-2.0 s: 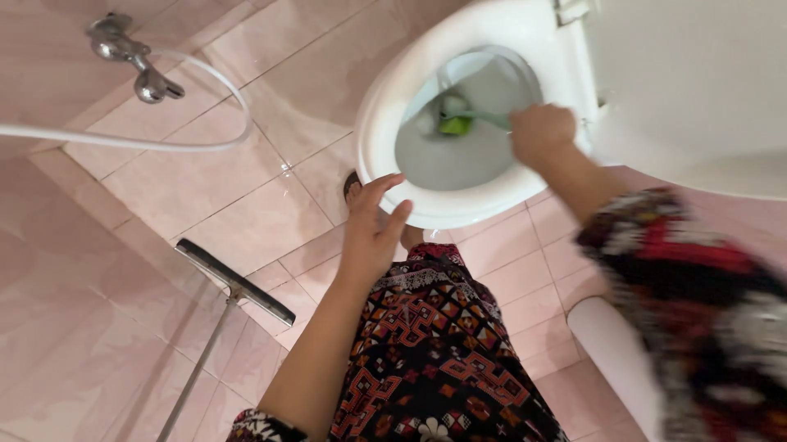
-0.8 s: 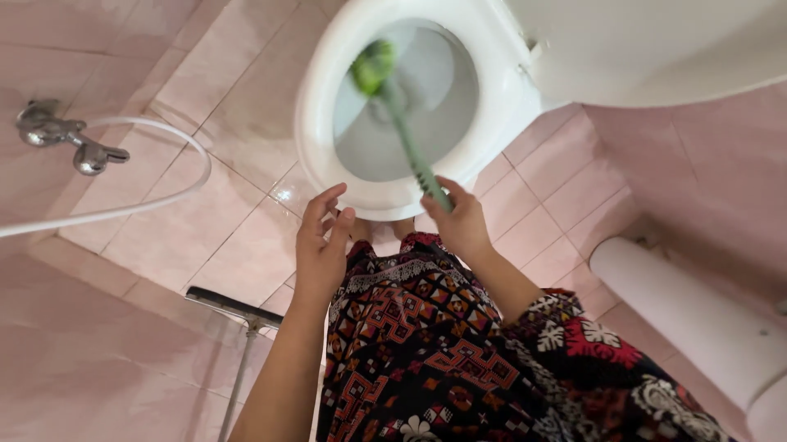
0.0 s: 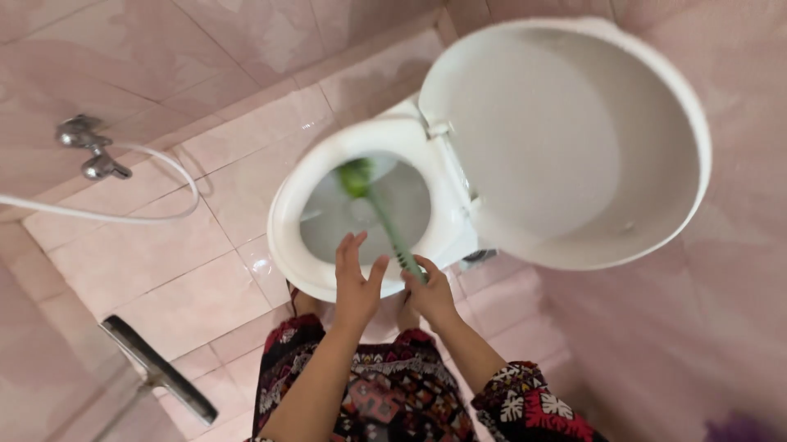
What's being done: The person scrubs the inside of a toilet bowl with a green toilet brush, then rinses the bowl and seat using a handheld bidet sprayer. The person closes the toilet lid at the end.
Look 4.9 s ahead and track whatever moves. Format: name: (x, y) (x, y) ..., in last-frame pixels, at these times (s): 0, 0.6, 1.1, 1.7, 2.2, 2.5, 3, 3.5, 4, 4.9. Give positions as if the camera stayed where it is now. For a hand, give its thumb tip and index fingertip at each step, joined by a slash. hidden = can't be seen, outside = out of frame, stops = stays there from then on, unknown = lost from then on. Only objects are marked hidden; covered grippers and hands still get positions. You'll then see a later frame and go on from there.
green toilet brush: (384, 221) (391, 208) (345, 231) (332, 236) (383, 233) (386, 222) (364, 229) (347, 232) (373, 211) (395, 174)
left hand: (384, 256)/(362, 233) (352, 244)/(332, 229) (340, 257)/(328, 244) (319, 249)/(308, 236) (301, 254)/(293, 240) (302, 255)/(296, 242) (296, 259)/(288, 248) (298, 265)/(291, 256) (298, 266)/(290, 256) (303, 277)/(294, 268)
right hand: (405, 275)/(412, 262) (424, 250)/(428, 235) (385, 250)/(385, 230) (366, 262)/(364, 235) (435, 248)/(428, 222) (440, 255)/(437, 228) (401, 271)/(409, 256) (392, 252)/(394, 235) (401, 221)/(399, 210) (440, 167)/(423, 167)

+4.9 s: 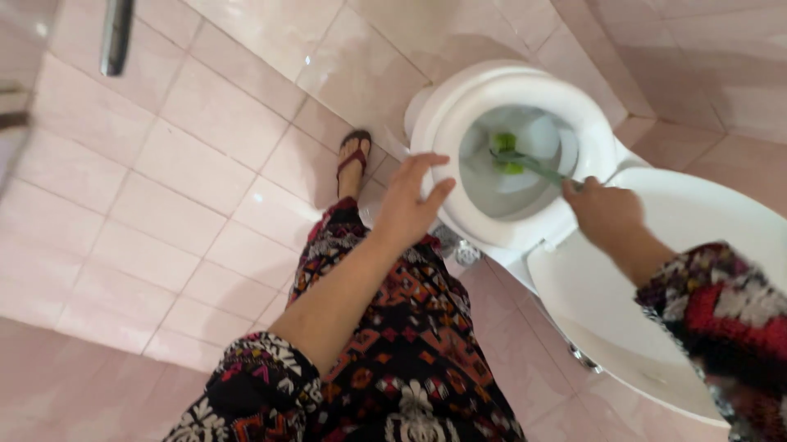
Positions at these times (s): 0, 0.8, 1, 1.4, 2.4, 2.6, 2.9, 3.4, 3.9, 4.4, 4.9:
green toilet brush: (537, 166) (547, 156) (546, 165) (511, 171) (457, 165) (466, 167) (484, 171) (484, 175) (495, 202) (500, 210) (486, 219)
left hand: (449, 185)/(442, 163) (464, 180)/(456, 157) (449, 186)/(441, 164) (447, 190)/(438, 169) (447, 196)/(433, 186) (445, 205)/(431, 183) (447, 220)/(444, 186) (443, 208)/(448, 184) (435, 227)/(453, 198) (444, 241)/(460, 210) (437, 253)/(448, 224)
right hand: (578, 209)/(562, 189) (577, 182)/(571, 177) (589, 182)/(574, 170) (533, 189)/(536, 188) (481, 248)/(470, 229) (499, 273)/(493, 256) (490, 284)/(486, 267) (500, 276)/(494, 261) (509, 268)/(507, 251) (536, 225)/(535, 213) (530, 237)/(533, 225)

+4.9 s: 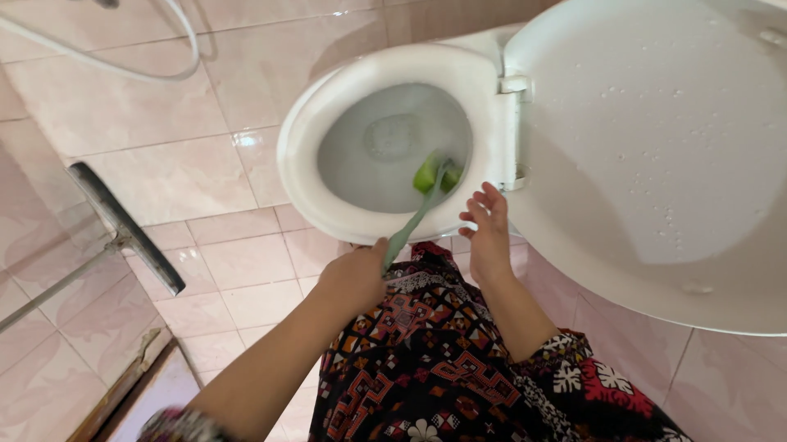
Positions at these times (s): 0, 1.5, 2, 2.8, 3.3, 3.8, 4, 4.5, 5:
green toilet brush: (416, 219) (427, 180) (379, 164) (430, 168) (392, 198) (398, 207) (449, 175) (425, 170) (391, 163)
left hand: (381, 280)/(387, 245) (395, 247)/(393, 228) (379, 235)/(369, 219) (357, 232)/(342, 221) (372, 224)/(346, 190) (395, 199)/(372, 158) (395, 216)/(374, 177) (386, 220)/(366, 184) (374, 228)/(355, 195)
right hand: (475, 204)/(483, 187) (413, 205)/(415, 196) (380, 179)/(389, 164) (456, 249)/(469, 231) (421, 264)/(436, 227) (423, 271)/(431, 232) (442, 234)/(458, 211) (425, 215)/(431, 202) (396, 200)/(408, 186)

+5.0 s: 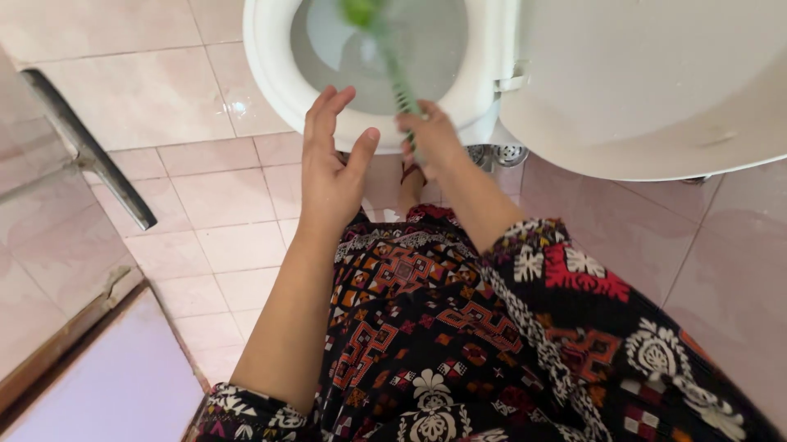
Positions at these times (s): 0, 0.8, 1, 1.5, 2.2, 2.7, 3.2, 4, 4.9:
green toilet brush: (392, 71) (389, 77) (384, 84) (414, 69) (428, 68) (389, 102) (425, 83) (442, 70) (403, 89)
left hand: (373, 134)/(351, 93) (358, 143)/(338, 103) (357, 138)/(335, 99) (358, 138)/(336, 100) (367, 137)/(347, 97) (375, 138)/(353, 96) (388, 138)/(364, 93) (388, 142)/(363, 94) (374, 129)/(344, 84)
right hand: (397, 116)/(410, 105) (410, 133)/(429, 105) (411, 141)/(423, 106) (408, 135)/(428, 105) (424, 140)/(448, 107) (416, 174)/(428, 130) (444, 153)/(463, 124) (445, 145)/(458, 120) (416, 158)/(434, 122)

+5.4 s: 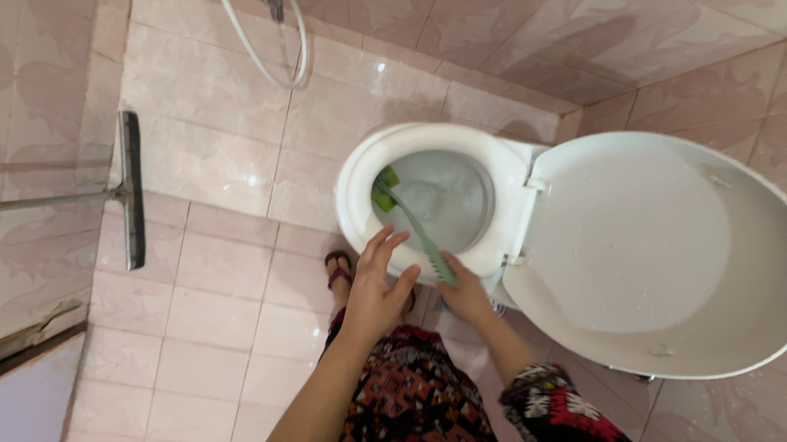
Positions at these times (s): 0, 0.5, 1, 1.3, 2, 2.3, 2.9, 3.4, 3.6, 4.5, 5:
green toilet brush: (416, 228) (478, 224) (429, 220) (403, 231) (404, 234) (418, 240) (410, 225) (424, 229) (448, 225) (456, 217) (500, 241)
left hand: (419, 267)/(408, 234) (421, 265)/(410, 233) (424, 268)/(417, 236) (426, 265)/(418, 234) (426, 267)/(419, 234) (434, 269)/(425, 238) (425, 265)/(422, 235) (418, 267)/(415, 238) (419, 269)/(416, 241) (418, 263)/(414, 234) (416, 263)/(410, 235)
right hand: (438, 286)/(447, 255) (470, 277)/(489, 262) (453, 268)/(455, 233) (424, 285)/(431, 252) (435, 291)/(432, 257) (441, 283)/(443, 250) (438, 276)/(440, 244) (456, 287)/(453, 256) (500, 264)/(485, 230) (475, 277)/(483, 266) (486, 292)/(491, 288)

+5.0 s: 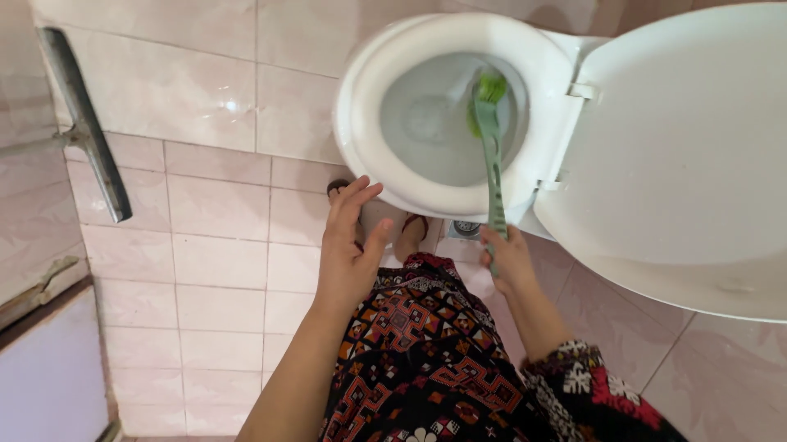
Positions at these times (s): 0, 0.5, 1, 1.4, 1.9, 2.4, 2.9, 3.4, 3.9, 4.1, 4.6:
green toilet brush: (493, 172) (479, 164) (465, 182) (499, 212) (479, 175) (473, 139) (460, 163) (413, 193) (407, 146) (404, 178) (401, 160)
left hand: (389, 221)/(380, 187) (386, 228)/(374, 193) (393, 238)/(381, 202) (394, 244)/(384, 206) (414, 237)/(402, 200) (416, 249)/(409, 209) (426, 247)/(416, 208) (407, 230)/(393, 211) (369, 196)/(377, 172) (348, 214)/(369, 185) (350, 200)/(368, 160)
right hand: (479, 230)/(486, 225) (569, 169)/(547, 154) (507, 225)/(507, 194) (559, 238)/(556, 215) (524, 187)/(529, 184) (522, 179)/(529, 160) (497, 202)/(499, 192) (419, 277)/(402, 258) (441, 246)/(436, 238) (416, 242)/(413, 231) (412, 253)/(413, 237)

